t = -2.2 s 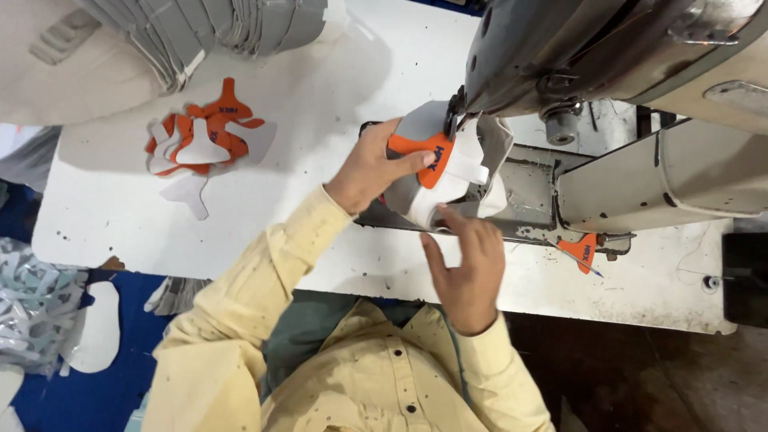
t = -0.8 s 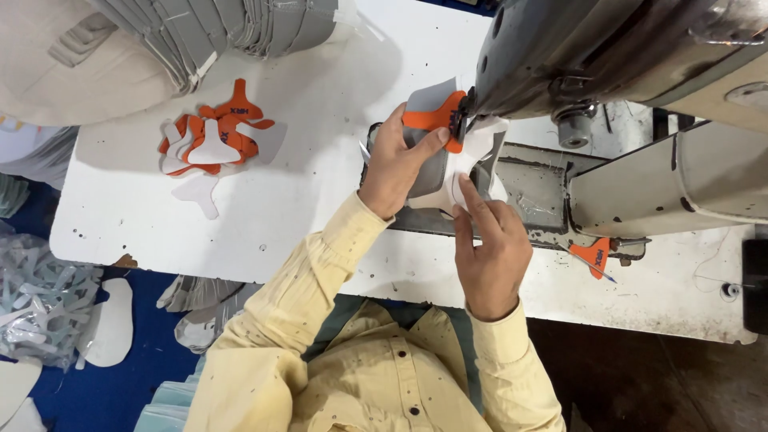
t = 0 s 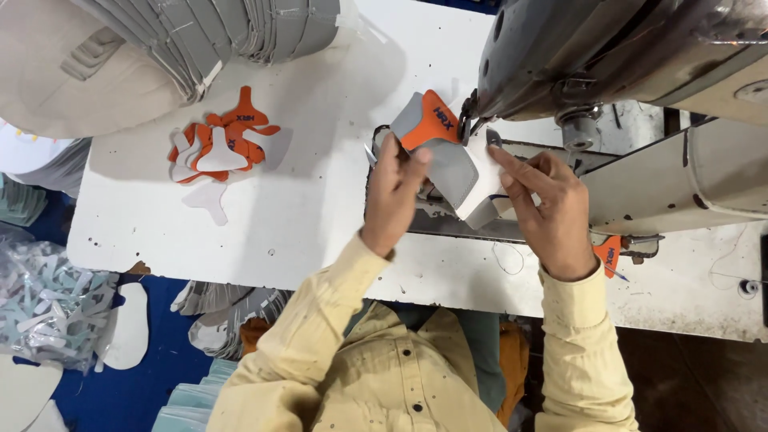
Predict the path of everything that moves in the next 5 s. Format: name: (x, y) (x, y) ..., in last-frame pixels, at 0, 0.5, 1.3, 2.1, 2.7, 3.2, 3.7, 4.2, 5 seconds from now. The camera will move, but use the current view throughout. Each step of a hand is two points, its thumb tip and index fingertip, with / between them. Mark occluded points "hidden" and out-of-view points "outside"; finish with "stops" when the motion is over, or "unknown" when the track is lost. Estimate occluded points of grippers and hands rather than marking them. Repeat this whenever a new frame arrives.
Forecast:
grey and white shoe upper with orange patch: (450, 158) (453, 160) (457, 159) (459, 169) (454, 147) (474, 130) (468, 125) (456, 129) (456, 129)
grey and white shoe upper: hidden hidden hidden hidden hidden hidden hidden (115, 97) (387, 225)
left hand: (422, 151)/(418, 133) (408, 152)/(393, 125) (416, 146)/(415, 124) (445, 220)/(442, 183) (443, 195)/(445, 158) (424, 151)/(431, 135) (427, 154)/(433, 132) (95, 132)/(15, 142) (336, 214)/(303, 194)
right hand: (503, 174)/(496, 147) (502, 176)/(496, 147) (495, 192)/(501, 150) (516, 148)/(499, 141) (520, 126)/(497, 117) (536, 164)/(530, 150) (710, 242)/(766, 229) (554, 287)/(551, 274) (457, 273)/(459, 267)

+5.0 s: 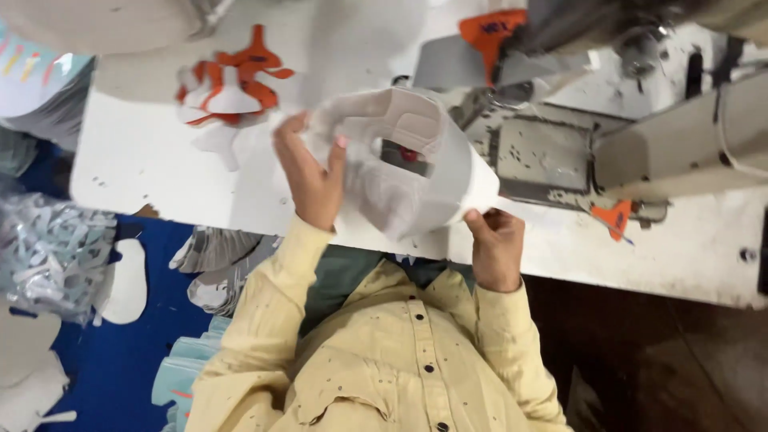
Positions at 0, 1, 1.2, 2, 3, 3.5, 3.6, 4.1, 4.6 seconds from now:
grey and white shoe upper: (402, 162) (415, 143) (415, 145) (413, 147) (406, 154) (406, 150) (406, 150) (413, 152) (415, 145)
orange HRX heel patch with white back: (230, 96) (230, 96) (230, 96) (230, 96) (230, 96) (233, 77) (233, 73) (360, 182) (441, 184)
left hand: (351, 145)/(317, 121) (451, 188)/(440, 184) (454, 187)/(437, 190) (447, 192)/(430, 189) (422, 182)/(405, 175) (242, 100)/(240, 86) (236, 92)/(234, 88) (365, 189)/(353, 150) (441, 185)/(435, 169)
right hand: (470, 217)/(471, 212) (495, 189)/(477, 178) (480, 197)/(471, 183) (481, 197)/(470, 186) (462, 199)/(465, 189) (463, 194)/(465, 181) stops

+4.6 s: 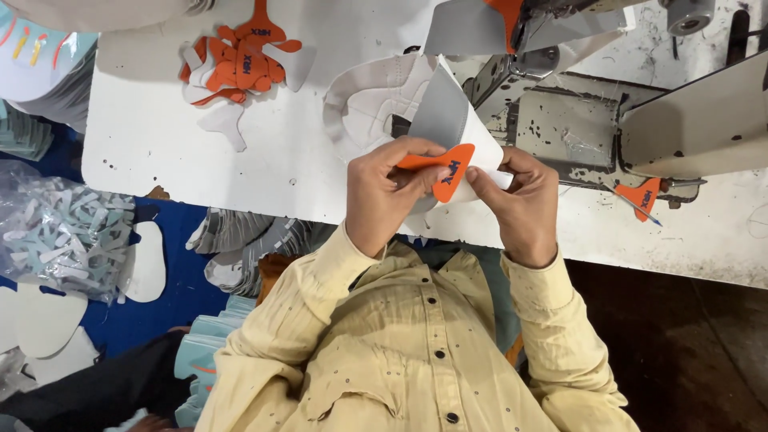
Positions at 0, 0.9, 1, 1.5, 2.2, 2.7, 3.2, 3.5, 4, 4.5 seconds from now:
grey and white shoe upper: (418, 126) (409, 125) (409, 125) (411, 130) (404, 179) (512, 183) (505, 97) (505, 82) (509, 77) (505, 65)
orange HRX heel patch with white back: (444, 168) (438, 166) (438, 166) (440, 176) (405, 224) (489, 191) (497, 87) (499, 71) (500, 63) (498, 43)
left hand: (445, 169)/(439, 152) (441, 169)/(433, 153) (440, 170)/(432, 153) (436, 180)/(407, 146) (409, 234)/(408, 192) (486, 210)/(480, 139) (490, 109)/(479, 38) (488, 96)/(482, 21) (475, 79)/(477, 2) (473, 55)/outside
right hand: (470, 172)/(472, 166) (462, 175)/(465, 166) (462, 176)/(465, 167) (456, 181)/(464, 170) (444, 204)/(443, 168) (547, 232)/(509, 181) (560, 129)/(512, 80) (554, 122)/(515, 65) (545, 130)/(532, 87) (550, 119)/(533, 72)

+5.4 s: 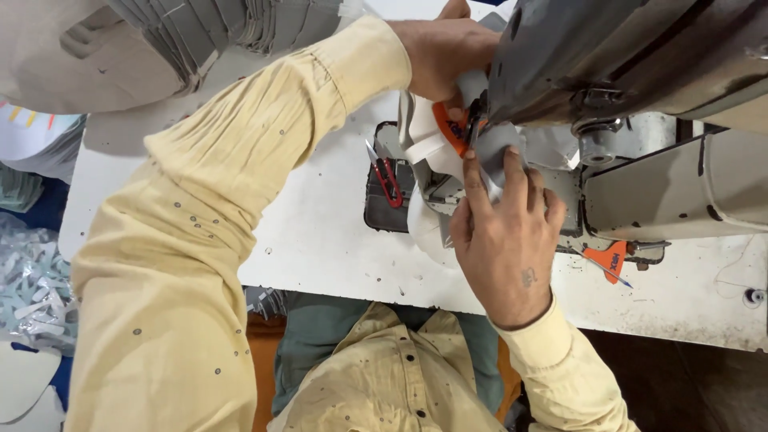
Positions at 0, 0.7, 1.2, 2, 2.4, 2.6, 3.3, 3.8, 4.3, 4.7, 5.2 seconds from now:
grey and white shoe upper with orange patch: (447, 122) (447, 122) (447, 122) (447, 122) (447, 122) (447, 122) (363, 130) (357, 132) (380, 41) hidden hidden
grey and white shoe upper: (462, 156) (446, 151) (438, 161) (457, 163) (461, 163) (458, 162) (461, 170) (461, 170) (461, 170) (459, 158) (454, 157)
orange HRX heel patch with white back: (454, 130) (445, 118) (441, 139) (447, 150) (448, 140) (453, 139) (451, 141) (451, 141) (451, 141) (454, 128) (451, 117)
red thread snips: (385, 176) (385, 176) (385, 176) (385, 176) (385, 176) (385, 185) (384, 207) (402, 170) (389, 224) (381, 206) (381, 206)
left hand: (450, 115)/(517, 77) (432, 123)/(435, 71) (432, 156)/(415, 114) (455, 170)/(439, 148) (455, 159)/(435, 144) (419, 185)/(403, 162) (347, 147)/(334, 128) (346, 154)/(336, 141) (367, 128)/(346, 90) (452, 129)/(458, 126) (452, 127)/(455, 114)
right hand: (468, 203)/(471, 156) (513, 170)/(488, 140) (523, 143)/(506, 124) (483, 102)/(468, 83) (477, 109)/(464, 85) (552, 177)/(547, 162) (404, 214)/(397, 208) (415, 166)/(395, 175) (406, 237)/(405, 219) (471, 214)/(480, 194) (475, 211)/(477, 183)

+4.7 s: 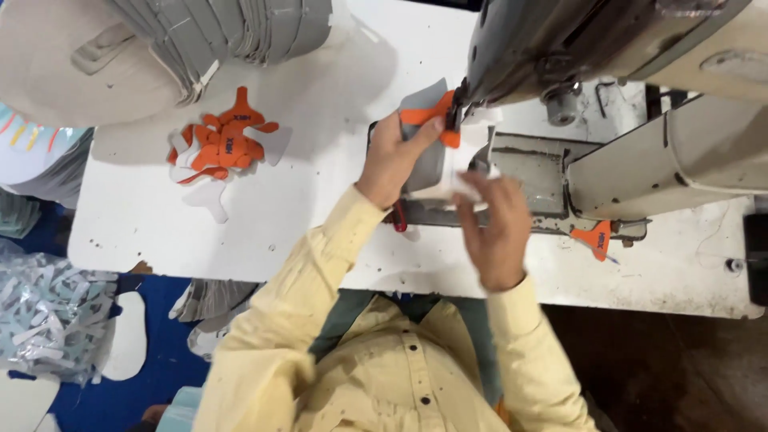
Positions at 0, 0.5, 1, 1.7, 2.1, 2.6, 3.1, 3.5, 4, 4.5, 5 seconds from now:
grey and white shoe upper: (444, 144) (440, 144) (441, 149) (442, 146) (442, 148) (439, 148) (436, 146) (441, 142) (444, 175) (456, 173) (450, 162)
orange HRX heel patch with white back: (438, 116) (434, 106) (431, 106) (429, 103) (431, 103) (430, 104) (430, 104) (431, 103) (435, 174) (445, 170) (437, 156)
left hand: (436, 116)/(442, 115) (436, 114)/(438, 103) (432, 115)/(424, 107) (430, 111)/(422, 105) (434, 116)/(426, 106) (433, 116)/(425, 105) (405, 118)/(408, 122) (392, 101)/(408, 70) (407, 204)/(424, 164) (423, 203)/(440, 164) (408, 193)/(433, 157)
right hand: (458, 194)/(465, 174) (462, 192)/(462, 164) (477, 181)/(471, 152) (477, 174)/(470, 145) (478, 174)/(472, 148) (476, 177)/(471, 150) (475, 173)/(471, 147) (477, 172)/(473, 147) (487, 200)/(472, 171) (504, 195)/(482, 167) (501, 183)/(477, 153)

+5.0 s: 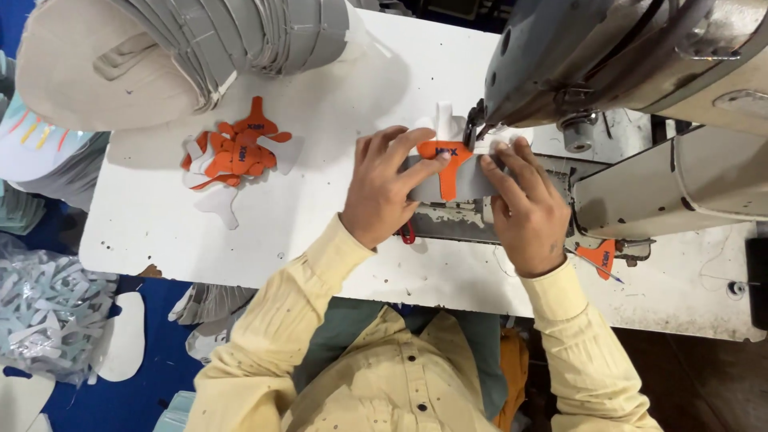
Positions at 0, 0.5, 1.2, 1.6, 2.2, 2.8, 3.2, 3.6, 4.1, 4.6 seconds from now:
grey and white shoe upper: (458, 166) (459, 159) (465, 164) (461, 160) (468, 144) (477, 130) (471, 126) (455, 111) stops
orange HRX heel patch with white back: (446, 160) (446, 156) (458, 158) (456, 157) (458, 139) (460, 118) (457, 118) (458, 102) stops
stack of grey shoe uppers: (182, 50) (182, 50) (182, 50) (182, 50) (182, 50) (182, 50) (182, 50) (182, 50) (175, 30) (119, 102)
left hand: (416, 195)/(443, 160) (417, 196)/(433, 168) (447, 218)/(454, 175) (455, 217)/(459, 175) (436, 184)/(450, 149) (429, 151)/(444, 137) (430, 163)/(441, 135) (327, 99)/(311, 39) (332, 21)/outside (271, 7)/outside
right hand: (508, 189)/(487, 158) (511, 179)/(485, 148) (510, 145)/(490, 132) (517, 144)/(488, 128) (514, 146)/(494, 129) (708, 210)/(747, 201) (679, 256)/(750, 242) (494, 256)/(497, 233) (466, 267)/(456, 254) (462, 261)/(453, 253)

